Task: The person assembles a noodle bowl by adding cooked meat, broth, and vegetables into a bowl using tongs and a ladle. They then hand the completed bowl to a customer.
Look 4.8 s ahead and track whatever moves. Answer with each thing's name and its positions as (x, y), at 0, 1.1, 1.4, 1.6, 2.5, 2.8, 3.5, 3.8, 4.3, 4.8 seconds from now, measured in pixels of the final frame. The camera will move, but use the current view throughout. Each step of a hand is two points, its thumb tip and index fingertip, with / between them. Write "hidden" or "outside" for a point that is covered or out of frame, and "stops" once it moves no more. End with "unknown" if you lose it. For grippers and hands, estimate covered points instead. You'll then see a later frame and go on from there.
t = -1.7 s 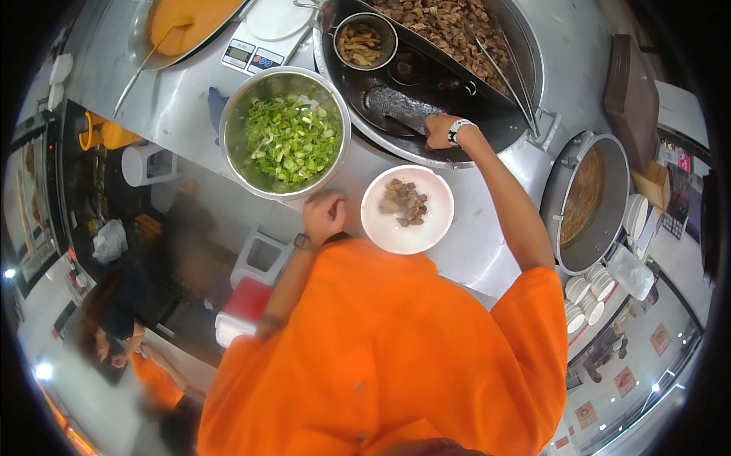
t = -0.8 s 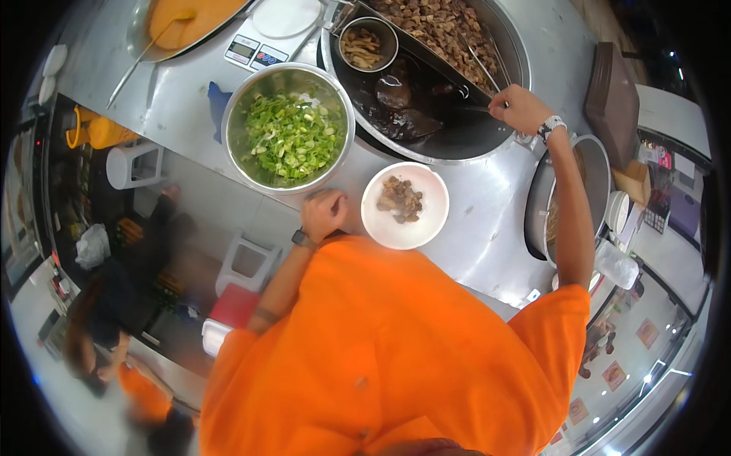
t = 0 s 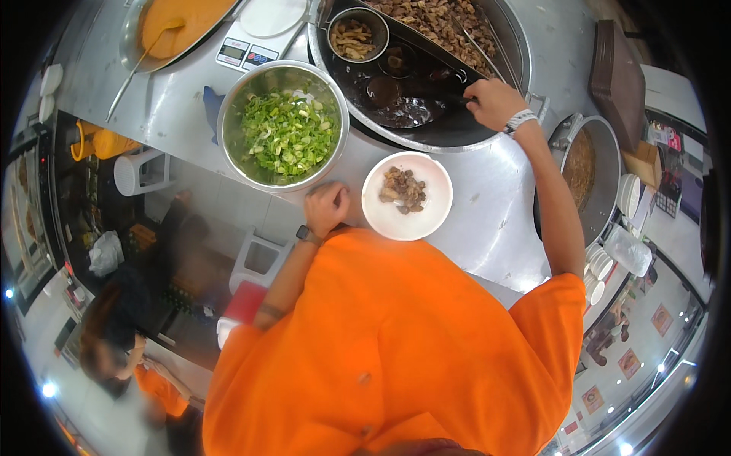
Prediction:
metal tongs: (492, 57) (492, 57) (492, 57) (492, 57) (492, 57) (492, 57) (504, 42) (432, 78) (391, 68) (401, 70)
metal broth ladle: (425, 95) (424, 91) (425, 81) (427, 83) (409, 117) (408, 117) (364, 90) (357, 87) (349, 87) (348, 87)
left hand: (343, 189)/(344, 191) (344, 188)/(344, 190) (343, 188)/(344, 190) (342, 187)/(343, 190) (390, 179)/(395, 167) (423, 139)/(428, 129) (367, 80)/(353, 89) (357, 77)/(351, 77) (352, 83)/(351, 82) (349, 84)/(348, 85)
right hand: (473, 105)/(471, 99) (481, 92)/(481, 93) (476, 89)/(472, 98) (481, 95)/(473, 105) (444, 128)/(445, 114) (446, 131)/(451, 113) (511, 74)/(513, 62) (450, 104)/(456, 88) (405, 78)/(407, 77) (414, 79)/(416, 79)

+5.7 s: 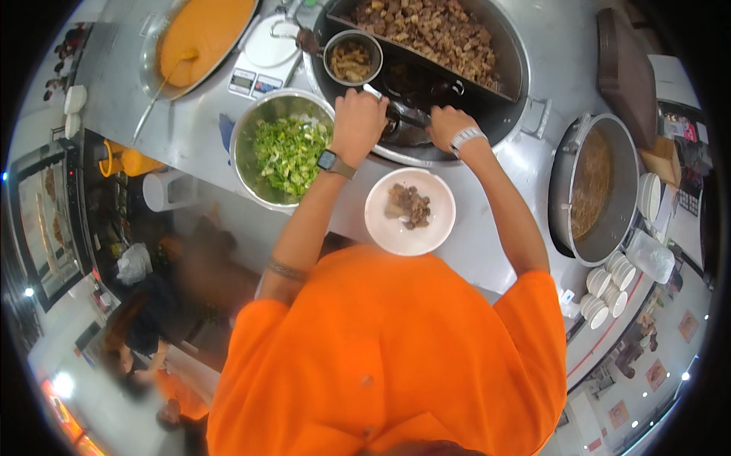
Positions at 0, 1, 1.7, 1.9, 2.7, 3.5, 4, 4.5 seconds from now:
metal tongs: (413, 116) (484, 149) (459, 138) (434, 128) (438, 126) (478, 128) (596, 313) (570, 237)
metal broth ladle: (380, 99) (388, 92) (361, 88) (338, 91) (370, 136) (379, 144) hidden hidden
left hand: (386, 102)/(376, 101) (399, 98)/(395, 99) (369, 89)/(356, 100) (352, 94)/(342, 101) (363, 123)/(356, 132) (376, 151)/(374, 143) (374, 148)/(374, 137) (390, 141)/(397, 135)
right hand: (433, 131)/(438, 123) (496, 189)/(506, 171) (478, 179)/(485, 156) (460, 168)/(465, 141) (458, 170)/(465, 140) (490, 177)/(494, 153) (616, 324)/(619, 305) (577, 245)/(569, 221)

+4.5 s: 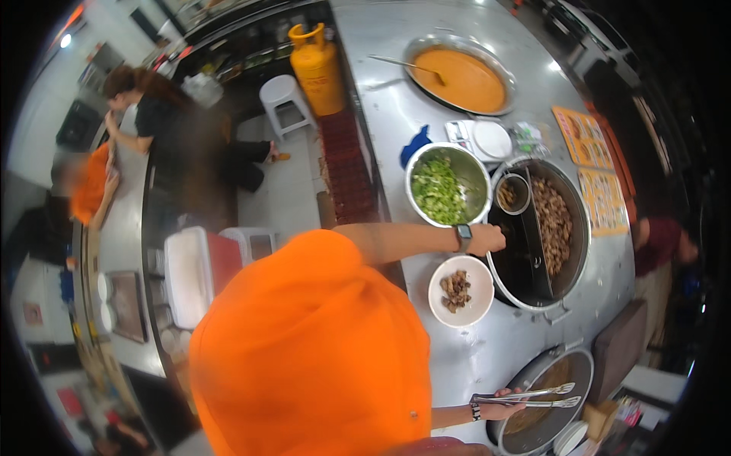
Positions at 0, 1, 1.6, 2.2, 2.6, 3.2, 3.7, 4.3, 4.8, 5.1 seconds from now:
white serving bowl: (460, 291) (460, 291) (460, 291) (460, 291) (466, 308) (413, 137) (390, 90) (375, 86) (368, 54) (386, 49)
metal tongs: (528, 398) (517, 330) (562, 282) (552, 262) stops
long sauce-coated ladle: (408, 65) (408, 65) (408, 65) (408, 65) (408, 65) (408, 65) (408, 65) (412, 76) (453, 106) (457, 100)
left hand: (486, 249)/(492, 250) (484, 252)/(482, 244) (376, 258)/(374, 257) (374, 259)/(372, 259) (372, 245)/(370, 245) (332, 160)/(337, 171) (308, 125)/(315, 137) (356, 92)/(370, 98) (357, 50)/(364, 61) (371, 44)/(375, 55)
right hand: (526, 408)/(528, 393) (505, 342)/(511, 335) (550, 304)/(563, 304) (518, 312)/(517, 315) (482, 336)/(490, 332) (460, 175)/(465, 175) (408, 120)/(416, 130) (387, 68)/(395, 76) (443, 106)/(451, 114) (444, 100)/(441, 107)

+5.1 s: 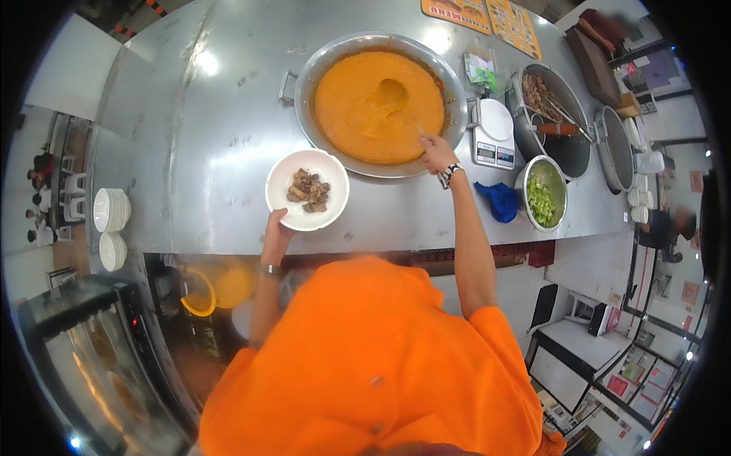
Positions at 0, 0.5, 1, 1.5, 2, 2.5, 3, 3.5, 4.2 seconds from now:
white serving bowl: (307, 189) (293, 220) (281, 184) (277, 169) (289, 144) (298, 129) (316, 95) (360, 89) (356, 92)
long sauce-coated ladle: (412, 121) (408, 125) (406, 126) (419, 124) (394, 136) (401, 140) (415, 133) (392, 133) (400, 149)
left hand: (281, 209)/(290, 203) (271, 242)/(279, 231) (250, 195)/(267, 186) (244, 176)/(261, 173) (259, 159)/(273, 157) (271, 148)/(274, 141) (316, 123)/(299, 113) (363, 116)/(353, 106) (359, 121)/(347, 103)
right hand: (422, 140)/(419, 145) (417, 140)/(410, 148) (406, 145)/(403, 152) (410, 148)/(410, 156) (409, 152)/(394, 153) (415, 153)/(398, 152) (433, 151)/(414, 149) (407, 156)/(390, 162) (395, 191)/(399, 185)

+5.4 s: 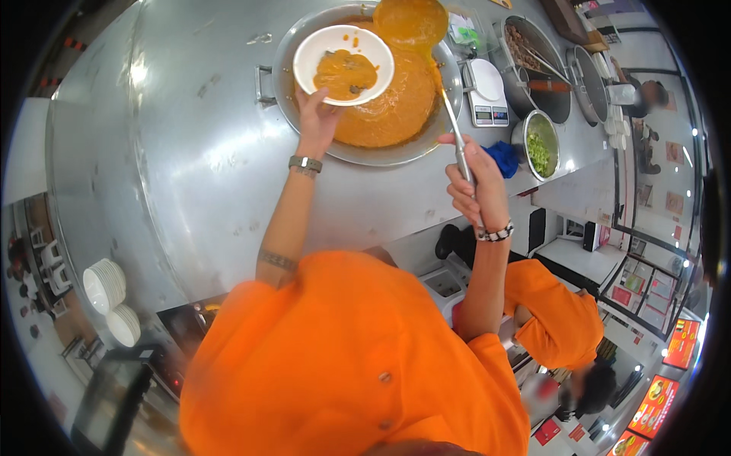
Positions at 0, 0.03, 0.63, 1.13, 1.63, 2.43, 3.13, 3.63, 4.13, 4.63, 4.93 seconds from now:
white serving bowl: (344, 65) (337, 65) (268, 87) (289, 81) (354, 74) (356, 89) (351, 92) (327, 80) (265, 120) (274, 111) (288, 98)
long sauce-coated ladle: (445, 100) (448, 98) (388, 112) (400, 114) (421, 120) (397, 125) (396, 138) (438, 99) (386, 116) (395, 119) (408, 125)
left hand: (329, 89)/(315, 75) (322, 90)/(308, 76) (248, 117)/(240, 105) (282, 110)/(257, 100) (340, 94)/(320, 84) (320, 93)/(325, 89) (324, 106)/(318, 91) (299, 107)/(292, 87) (234, 151)/(241, 138) (249, 143)/(245, 127) (272, 129)/(255, 112)
right hand: (468, 142)/(440, 140) (472, 140)/(443, 137) (401, 123)/(387, 127) (421, 126)/(402, 125) (446, 153)/(425, 158) (407, 172)/(407, 160) (410, 187)/(395, 185) (463, 134)/(436, 130) (406, 126)/(389, 127) (418, 133)/(400, 135) (429, 137)/(409, 138)

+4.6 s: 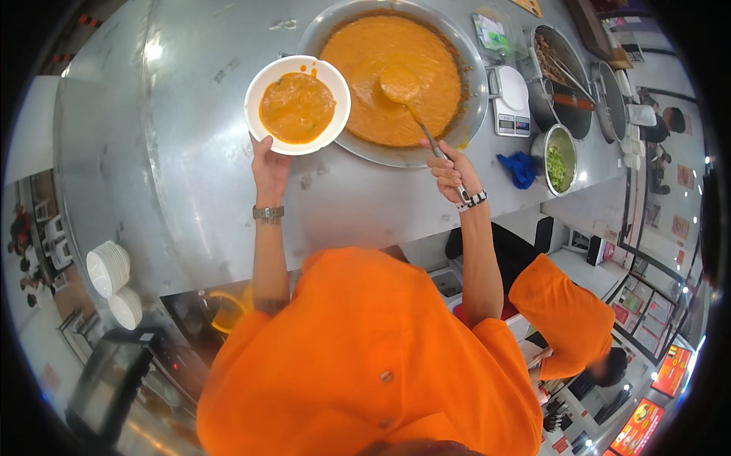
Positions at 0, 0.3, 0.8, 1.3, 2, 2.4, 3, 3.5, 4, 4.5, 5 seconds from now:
white serving bowl: (297, 105) (313, 93) (384, 90) (405, 101) (401, 102) (403, 109) (369, 142) (364, 120) (321, 184) (296, 225) (283, 282)
long sauce-coated ladle: (421, 125) (434, 132) (479, 141) (438, 147) (451, 159) (444, 168) (436, 202) (487, 139) (423, 104) (422, 119) (434, 160)
left hand: (269, 137)/(265, 118) (295, 125)/(277, 104) (370, 118)/(345, 98) (384, 122)/(370, 102) (378, 127)/(363, 99) (374, 136)/(364, 107) (352, 174)/(337, 152) (356, 155)/(337, 138) (318, 219)/(300, 202) (302, 254)/(286, 242) (288, 304)/(277, 296)
right hand: (444, 142)/(424, 142) (454, 147)/(434, 146) (511, 178)/(482, 170) (455, 175)/(432, 176) (453, 214)/(454, 201) (444, 226)/(445, 210) (454, 234)/(439, 229) (502, 140)/(480, 143) (427, 106)/(422, 114) (436, 127)/(437, 109) (356, 185)/(347, 174)

